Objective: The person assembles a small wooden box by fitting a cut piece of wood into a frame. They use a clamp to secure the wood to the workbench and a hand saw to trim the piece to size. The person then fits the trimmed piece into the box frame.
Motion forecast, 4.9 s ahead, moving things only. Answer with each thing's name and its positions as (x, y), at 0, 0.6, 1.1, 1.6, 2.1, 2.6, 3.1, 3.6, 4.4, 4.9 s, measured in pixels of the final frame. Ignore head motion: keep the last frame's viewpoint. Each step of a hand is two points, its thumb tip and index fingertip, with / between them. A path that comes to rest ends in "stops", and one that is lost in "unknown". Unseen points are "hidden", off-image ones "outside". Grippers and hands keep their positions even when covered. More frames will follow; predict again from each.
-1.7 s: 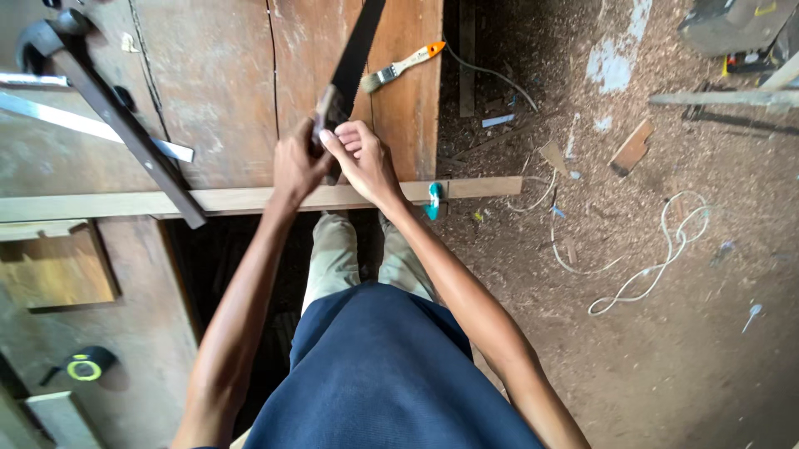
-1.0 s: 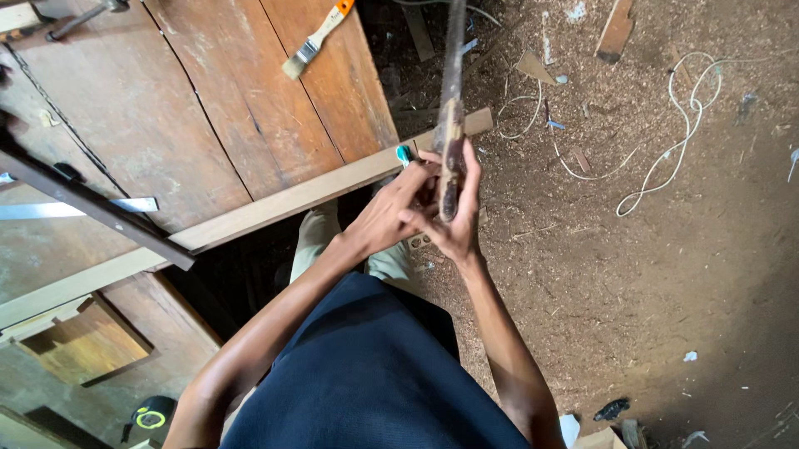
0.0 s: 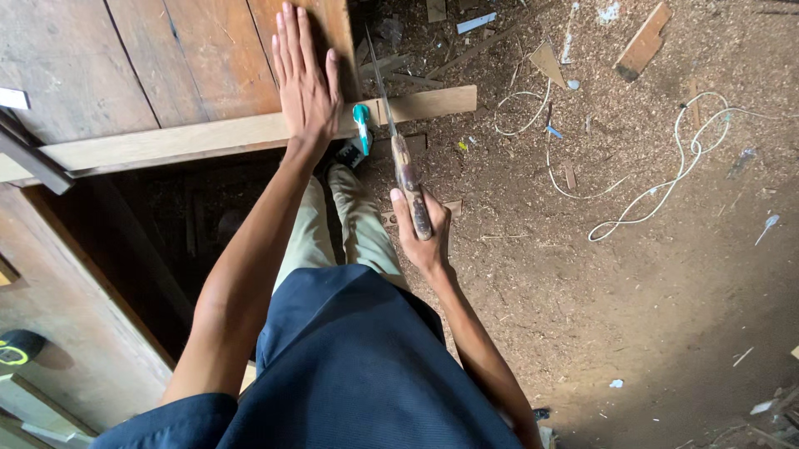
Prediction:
hand saw with wooden handle: (393, 131) (391, 131) (387, 123) (393, 117) (388, 128) (387, 131) (387, 126) (381, 80) (400, 109) (393, 64)
left hand: (330, 51)/(296, 11) (340, 57)/(307, 18) (344, 52)/(320, 12) (344, 52)/(321, 10) (343, 47)/(321, 6) (341, 44)/(320, 4) (336, 44)/outside (337, 59)/(317, 7) (349, 48)/outside (353, 35)/outside
right hand: (398, 195)/(396, 205) (401, 198)/(399, 215) (394, 192)/(392, 207) (399, 205)/(397, 220) (397, 208)/(395, 225) (396, 211)/(396, 227) (395, 210)/(393, 227) (386, 137)/(388, 155) (403, 163)/(401, 183) (387, 98)/(387, 127)

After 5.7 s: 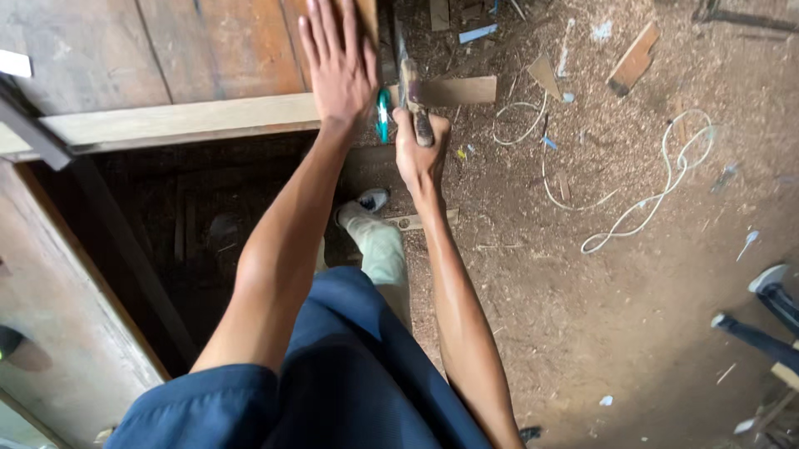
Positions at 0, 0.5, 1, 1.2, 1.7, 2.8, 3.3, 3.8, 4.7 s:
hand saw with wooden handle: (407, 72) (433, 201) (407, 82) (410, 77) (407, 87) (420, 160) (401, 70) (405, 93) (415, 80)
left hand: (363, 48)/(342, 4) (361, 29)/outside (365, 38)/outside (366, 35)/outside (366, 33)/outside (358, 21)/outside (360, 22)/outside (359, 22)/outside (362, 20)/outside
right hand: (400, 120)/(401, 143) (436, 272)/(434, 292) (401, 155)/(407, 173) (407, 139)/(411, 164) (409, 141)/(406, 165) (421, 214)/(426, 238) (408, 131)/(410, 152) (403, 172)/(405, 194) (411, 161)/(414, 182)

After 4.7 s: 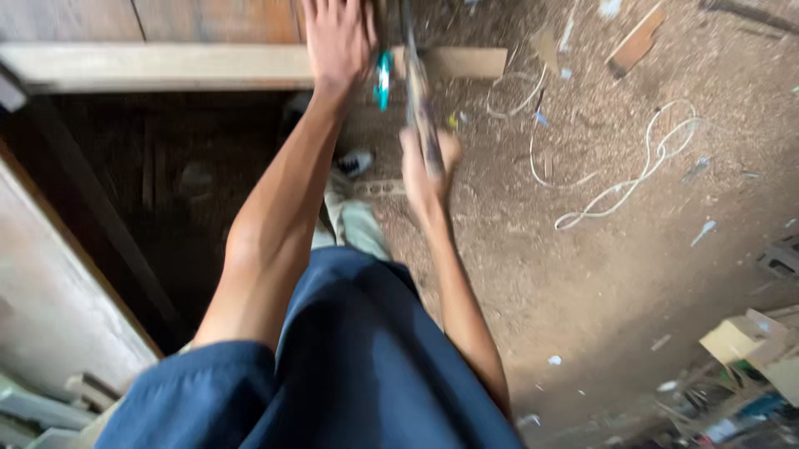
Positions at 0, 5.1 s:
hand saw with wooden handle: (416, 81) (400, 74)
left hand: (364, 19)/outside outside
right hand: (408, 160)/(410, 180) (399, 135)/(400, 155)

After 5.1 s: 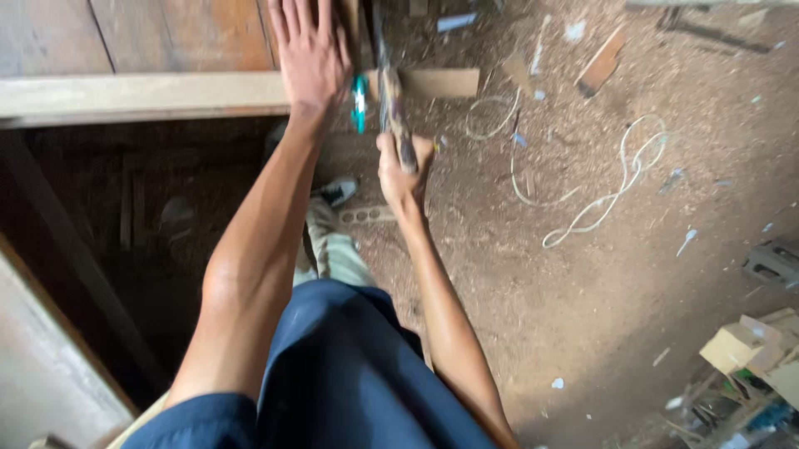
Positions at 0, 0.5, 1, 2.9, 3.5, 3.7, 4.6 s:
hand saw with wooden handle: (388, 77) (388, 74) (405, 185) (403, 173) (416, 182) (396, 88) (394, 69)
left hand: (342, 5)/outside (336, 17)/outside (332, 2)/outside (332, 10)/outside (341, 1)/outside (342, 6)/outside (334, 11)/(315, 9)
right hand: (388, 138)/(390, 158) (387, 135)/(388, 164) (405, 270)/(397, 275) (401, 249)/(398, 267) (411, 246)/(407, 249) (392, 150)/(391, 174) (387, 154)/(391, 175)

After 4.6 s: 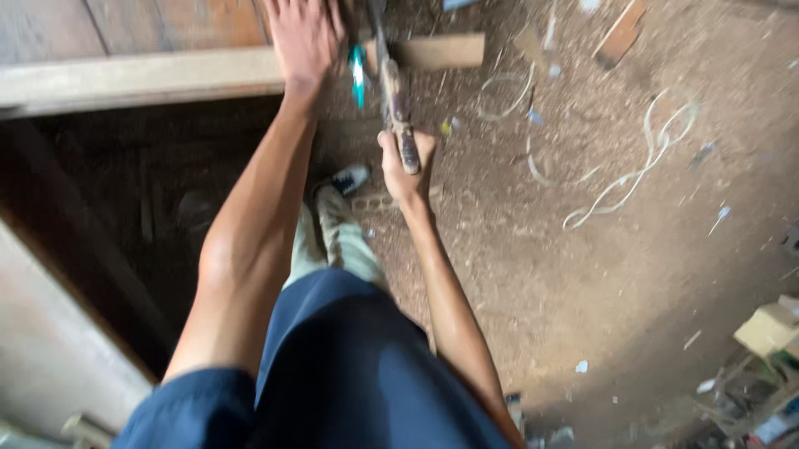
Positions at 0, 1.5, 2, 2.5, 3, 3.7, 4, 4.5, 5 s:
hand saw with wooden handle: (388, 72) (379, 63) (388, 98) (397, 97) (396, 119) (392, 107) (400, 190) (392, 178) (387, 146)
short pale wood piece: (434, 52) (434, 52) (428, 88) (426, 79) (423, 96) (435, 93) (426, 107) (427, 97) (433, 91)
left hand: (328, 17)/(310, 16) outside (458, 110)/(457, 77) (440, 98)/(447, 76) (455, 99)/(463, 86) (457, 98)/(479, 84) (446, 111)/(464, 94) (445, 104)/(464, 87) (447, 106)/(457, 87)
right hand: (384, 158)/(389, 178) (371, 128)/(374, 150) (378, 150)/(380, 170) (377, 156)/(381, 174) (381, 161)/(386, 175) (390, 148)/(394, 165) (392, 160)/(395, 174) (388, 191)/(390, 204) (375, 191)/(376, 206)

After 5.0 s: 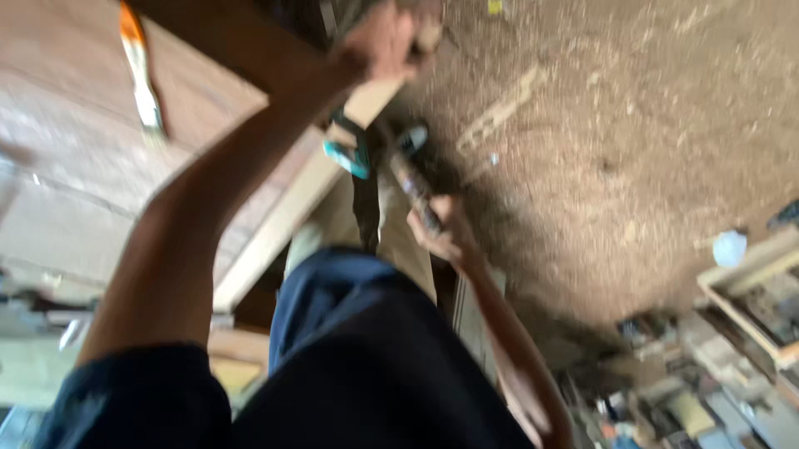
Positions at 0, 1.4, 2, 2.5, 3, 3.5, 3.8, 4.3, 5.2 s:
hand saw with wooden handle: (397, 162) (42, 225) outside stops
short pale wood piece: (386, 81) (138, 388) (158, 423) (177, 414) (178, 409) (178, 406) stops
left hand: (429, 67)/(428, 34) (138, 368)/(147, 358) (174, 404)/(178, 395) (191, 401)/(193, 399) (187, 401)/(189, 397) (185, 401)/(187, 399) stops
right hand: (413, 216)/(426, 227) (148, 275)/(131, 255) (186, 398)/(181, 390) (204, 384)/(192, 386) (209, 375)/(194, 377) (210, 371)/(194, 372) (207, 373)/(192, 375) stops

